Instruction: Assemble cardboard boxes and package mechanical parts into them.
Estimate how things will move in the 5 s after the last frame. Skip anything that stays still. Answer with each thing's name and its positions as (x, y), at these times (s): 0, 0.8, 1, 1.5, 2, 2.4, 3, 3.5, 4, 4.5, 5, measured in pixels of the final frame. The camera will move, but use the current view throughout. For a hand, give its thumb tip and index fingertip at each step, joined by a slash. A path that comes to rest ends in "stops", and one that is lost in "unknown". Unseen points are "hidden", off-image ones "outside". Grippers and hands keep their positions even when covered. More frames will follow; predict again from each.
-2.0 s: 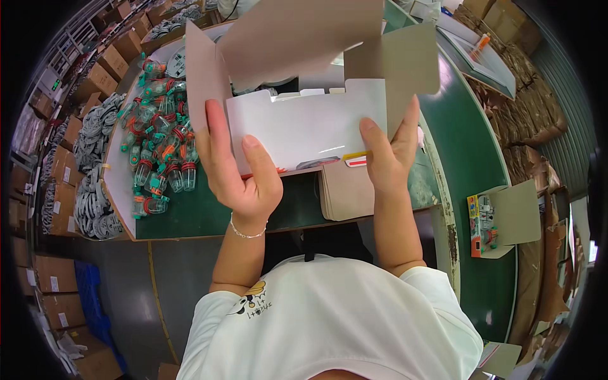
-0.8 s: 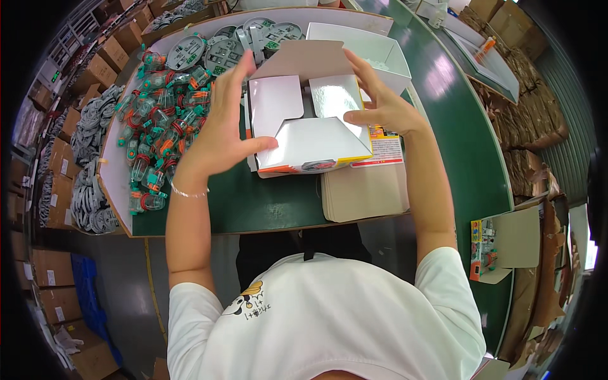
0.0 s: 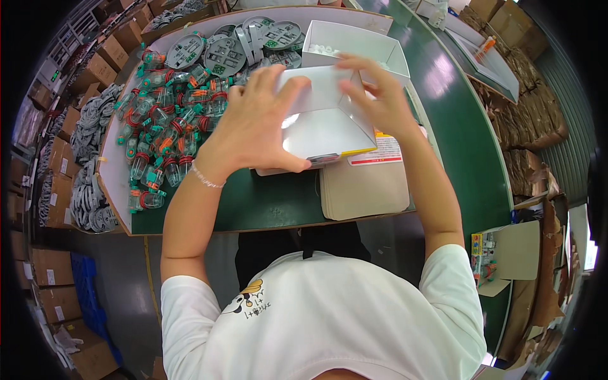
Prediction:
printed cardboard box: (318, 119) (306, 94) (308, 96) (307, 94) (304, 89) stops
round gray plastic base: hidden hidden hidden hidden (238, 43) (230, 48) (180, 87) (178, 132) (257, 132) (289, 134) (294, 114)
small white plastic cap: hidden hidden hidden hidden hidden hidden hidden hidden (280, 127) (313, 136) (321, 125)
left hand: (297, 159)/(292, 79) (308, 156)/(310, 121) (304, 145)/(307, 125) (313, 150)/(317, 137) (243, 52)/(232, 53) (226, 46)/(225, 50) (153, 115)/(157, 107) (163, 173)/(164, 163) (267, 185)/(254, 175) (283, 179)/(278, 174) (241, 147)/(222, 138)
right hand: (336, 97)/(339, 83) (324, 129)/(311, 108) (324, 139)/(317, 126) (331, 142)/(325, 131) (336, 55)/(333, 46) (329, 65)/(321, 47) (342, 52)/(342, 43) (383, 10)/(389, 7) (300, 132)/(294, 127) (290, 144)/(307, 78) (290, 115)/(294, 85)

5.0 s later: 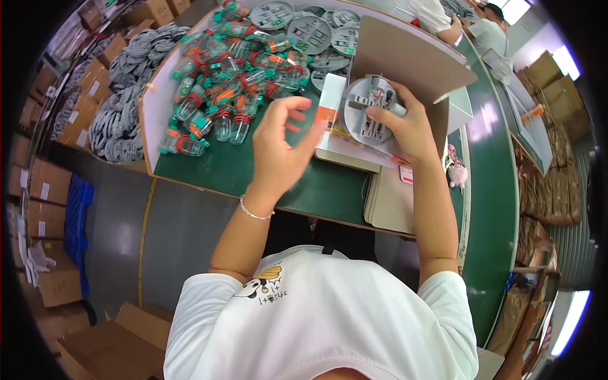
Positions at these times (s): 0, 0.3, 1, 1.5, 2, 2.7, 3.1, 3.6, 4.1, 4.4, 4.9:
printed cardboard box: (399, 100) (399, 100) (399, 100) (399, 100) (399, 100) (411, 121) (403, 115) (408, 110) (408, 110) (408, 110) (412, 114)
round gray plastic base: (372, 111) (380, 108) (349, 111) (361, 109) (371, 120) (406, 115) (377, 119) (383, 115) stops
small white plastic cap: (403, 130) (406, 127) (411, 120) (385, 125) (388, 139) (420, 117) (377, 115) stops
clear bottle-shaped part with teal and orange top: hidden hidden hidden hidden hidden hidden hidden hidden (245, 66) (298, 27) (425, 128)
left hand: (321, 121)/(304, 104) (364, 134)/(345, 101) (353, 130)/(330, 100) (376, 149)/(347, 102) (382, 164)/(361, 116) (360, 157)/(380, 121) (368, 160)/(375, 110) (226, 91)/(211, 80) (252, 73)/(250, 71) (263, 40)/(246, 23) (421, 157)/(434, 143)
right hand: (372, 110)/(378, 86) (388, 93)/(379, 86) (402, 119)/(394, 112) (380, 137)/(387, 122) (369, 154)/(401, 117) (401, 115)/(409, 101) (364, 135)/(387, 103) (369, 131)/(394, 103) (444, 124)/(468, 104) (444, 151)/(457, 132) (439, 156)/(442, 137)

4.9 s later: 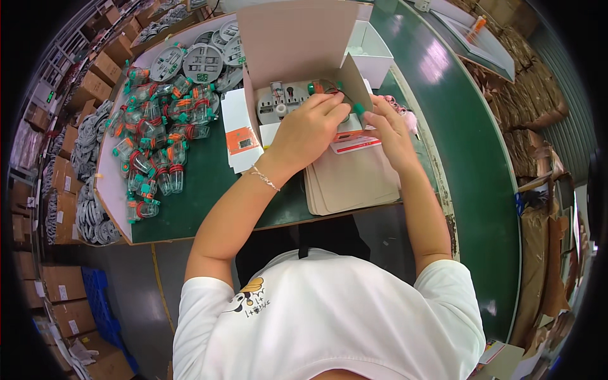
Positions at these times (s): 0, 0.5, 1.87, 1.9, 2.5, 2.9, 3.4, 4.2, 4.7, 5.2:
printed cardboard box: (304, 90) (302, 89) (470, 145) stops
printed cardboard box: (318, 152) (318, 152) (307, 128) (307, 128) (285, 131) (267, 84) (282, 86) (287, 115) stops
clear bottle-shaped part with teal and orange top: (328, 95) (464, 168) stops
left hand: (343, 125)/(348, 105) (340, 152)/(337, 127) (252, 143)/(224, 131) (252, 142)/(224, 130) (237, 170)/(227, 127) (244, 137)/(212, 90) (238, 122)/(177, 99) (258, 157)/(269, 126) (245, 143)/(228, 92) (248, 159)/(245, 98)
right hand: (365, 114)/(362, 93) (353, 111)/(351, 115) (344, 116)/(345, 99) (323, 120)/(325, 101) (315, 90)/(319, 86) (340, 111)/(351, 105) (344, 103)/(367, 64) (342, 131)/(347, 77) (315, 99)/(306, 60) (289, 111)/(287, 93)

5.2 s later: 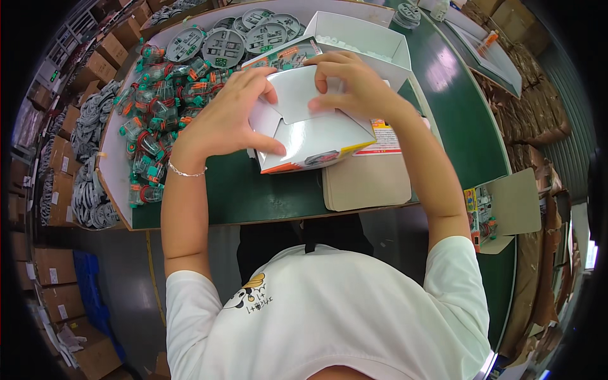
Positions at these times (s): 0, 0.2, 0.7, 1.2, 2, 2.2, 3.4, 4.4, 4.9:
printed cardboard box: (309, 114) (314, 115) (282, 59) (300, 87) (300, 88) (301, 83) stops
round gray plastic base: hidden hidden hidden (218, 47) (218, 47) (218, 47) (225, 64) (228, 119) (280, 100)
small white plastic cap: hidden hidden hidden hidden hidden hidden hidden (238, 132) (291, 107)
left hand: (273, 154)/(276, 89) (295, 165)/(289, 94) (298, 142)/(220, 62) (312, 157)/(308, 124) (297, 154)/(310, 132) (311, 143)/(321, 118) (236, 69)/(216, 48) (269, 153)/(182, 67) (254, 157)/(181, 102)
right hand: (319, 109)/(319, 90) (309, 106)/(321, 93) (379, 94)/(370, 76) (324, 133)/(306, 114) (381, 57)/(372, 45) (359, 42)/(362, 56) (379, 73)/(376, 72) (273, 144)/(268, 124) (273, 155)/(281, 60)

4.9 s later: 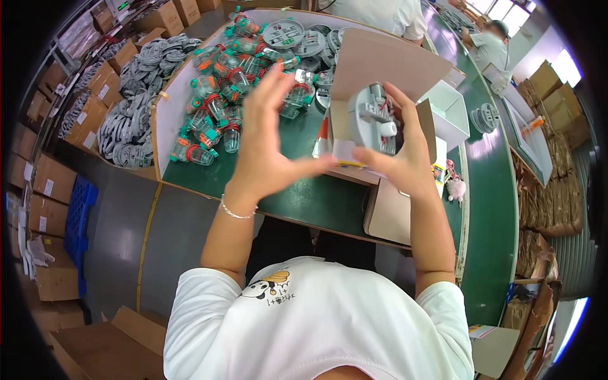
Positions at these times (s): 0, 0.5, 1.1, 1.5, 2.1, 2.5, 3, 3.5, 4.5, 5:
printed cardboard box: (385, 109) (385, 109) (385, 109) (385, 109) (379, 116) (380, 116) (386, 114) (501, 217) (518, 258) (518, 258)
round gray plastic base: (374, 120) (355, 123) (357, 123) (357, 123) (357, 123) (357, 123) (357, 123) (357, 123) (357, 123) hidden
small white plastic cap: (388, 129) (357, 127) (357, 123) (357, 123) (357, 123) (357, 123) (357, 123) hidden hidden hidden
clear bottle-shaped part with teal and orange top: (213, 103) (211, 103) (210, 100) (192, 81) (397, 128) (400, 133) (400, 133) (400, 133) (400, 133) hidden
stack of round gray plastic bases: (485, 118) (485, 118) (485, 118) (485, 118) (485, 118) (485, 118) (485, 118) (485, 118) (485, 118) (499, 167)
left hand: (339, 156)/(306, 82) (222, 123)/(222, 100) (224, 110)/(219, 97) (196, 77)/(184, 71) (402, 153)/(404, 138) (387, 172)/(390, 159) (375, 167)/(388, 158) (306, 170)/(308, 166) (294, 180)/(295, 177) (303, 197)/(307, 194)
right hand: (354, 161)/(382, 88) (344, 143)/(370, 101) (421, 125)/(434, 106) (436, 157)/(444, 141) (420, 147)/(412, 144) (406, 143)/(401, 145) (414, 145)/(409, 154) (489, 251)/(482, 252) (489, 184)/(495, 186) (508, 174)/(499, 177)

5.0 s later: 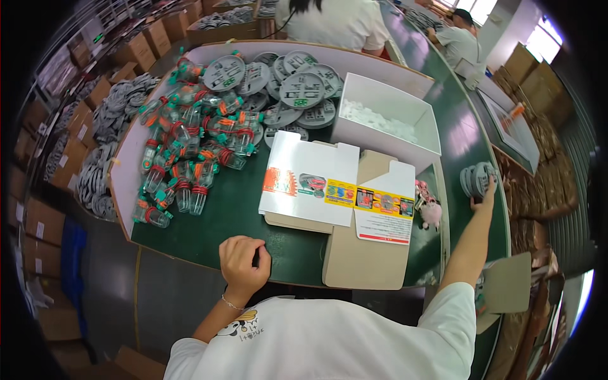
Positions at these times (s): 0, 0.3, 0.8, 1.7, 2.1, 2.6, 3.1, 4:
printed cardboard box: (342, 198) (342, 198) (342, 198) (342, 198) (342, 198) (342, 198) (338, 189) (351, 167)
stack of round gray plastic bases: (478, 180) (475, 175) (476, 177) (403, 64) (270, 78) (274, 81) stops
left hand: (261, 247)/(263, 245) (260, 245)/(262, 243) (259, 246)/(261, 244) (263, 245)/(264, 243) (266, 249)/(266, 246) (266, 249)/(266, 245) (289, 204)/(267, 172) (305, 236)/(289, 159)
right hand: (492, 175)/(483, 178) (490, 166)/(481, 177) (487, 162)/(476, 172) (427, 55)/(418, 56) (257, 61)/(276, 69) (286, 102)/(301, 81) (344, 190)/(364, 170) (405, 241)/(410, 228)

